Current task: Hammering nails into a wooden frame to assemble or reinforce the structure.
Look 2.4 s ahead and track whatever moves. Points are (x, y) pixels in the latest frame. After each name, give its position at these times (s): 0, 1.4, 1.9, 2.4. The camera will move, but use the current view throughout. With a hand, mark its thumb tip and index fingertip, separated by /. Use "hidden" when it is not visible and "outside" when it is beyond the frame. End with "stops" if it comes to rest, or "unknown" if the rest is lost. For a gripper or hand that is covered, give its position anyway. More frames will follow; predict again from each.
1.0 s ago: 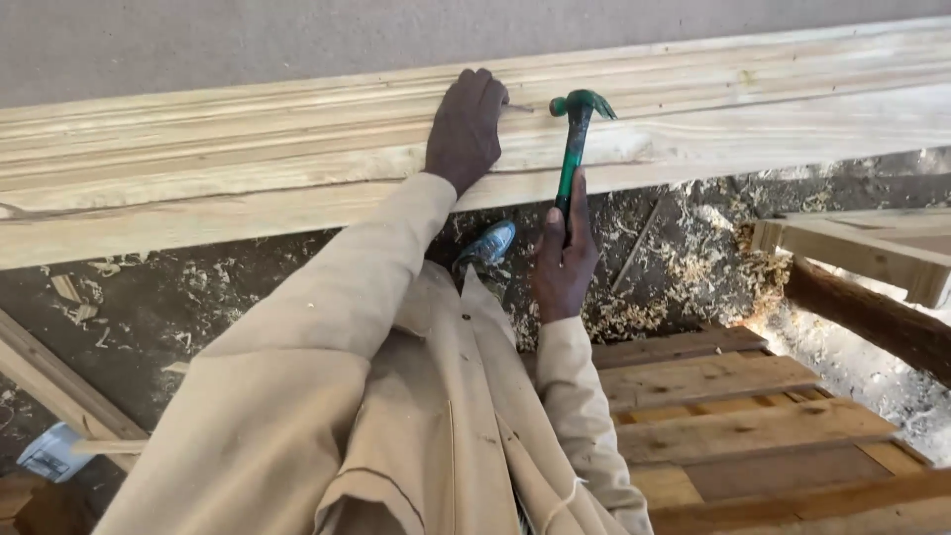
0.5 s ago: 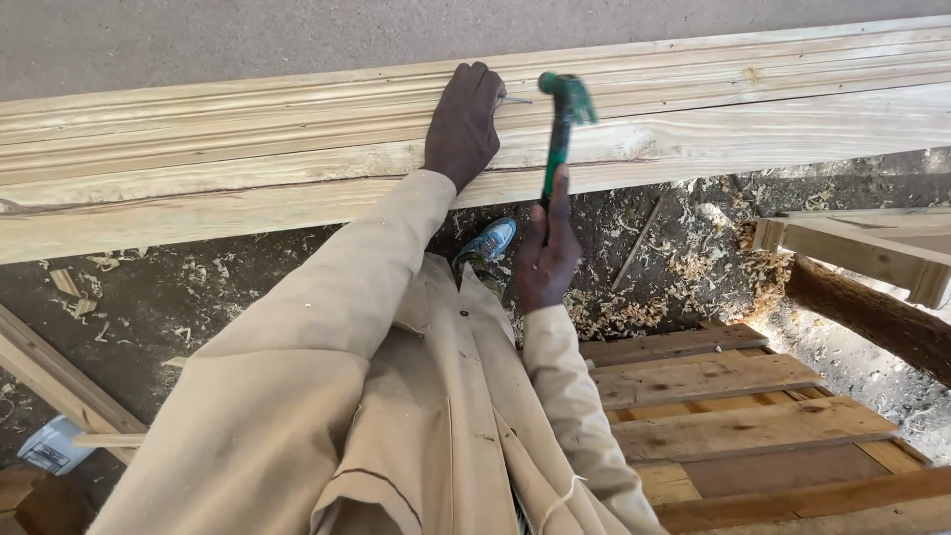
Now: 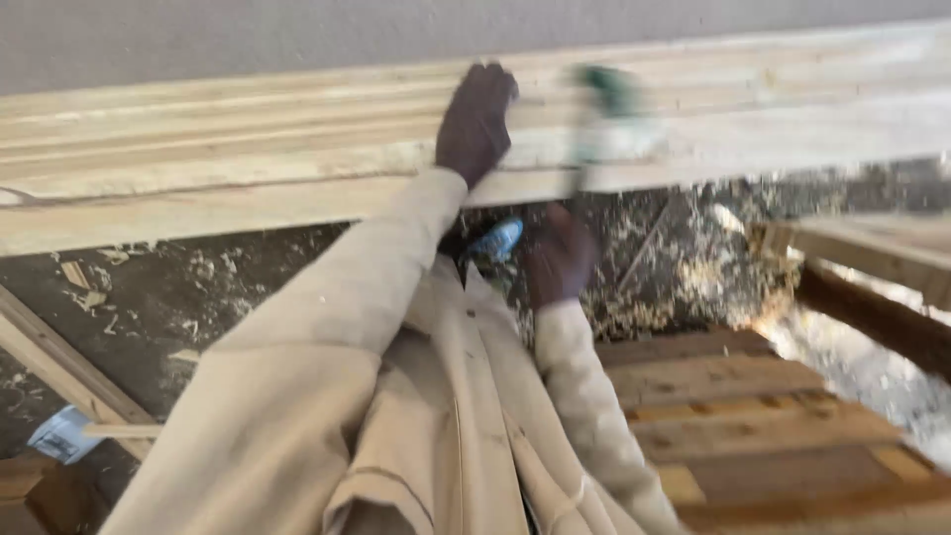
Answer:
green claw hammer: (587, 134) (560, 263) hidden hidden
left hand: (482, 103)/(503, 86) (560, 392)/(561, 391) (564, 509)/(564, 510) (521, 429)/(519, 420)
right hand: (567, 210)/(597, 176) (571, 407)/(577, 388) outside outside

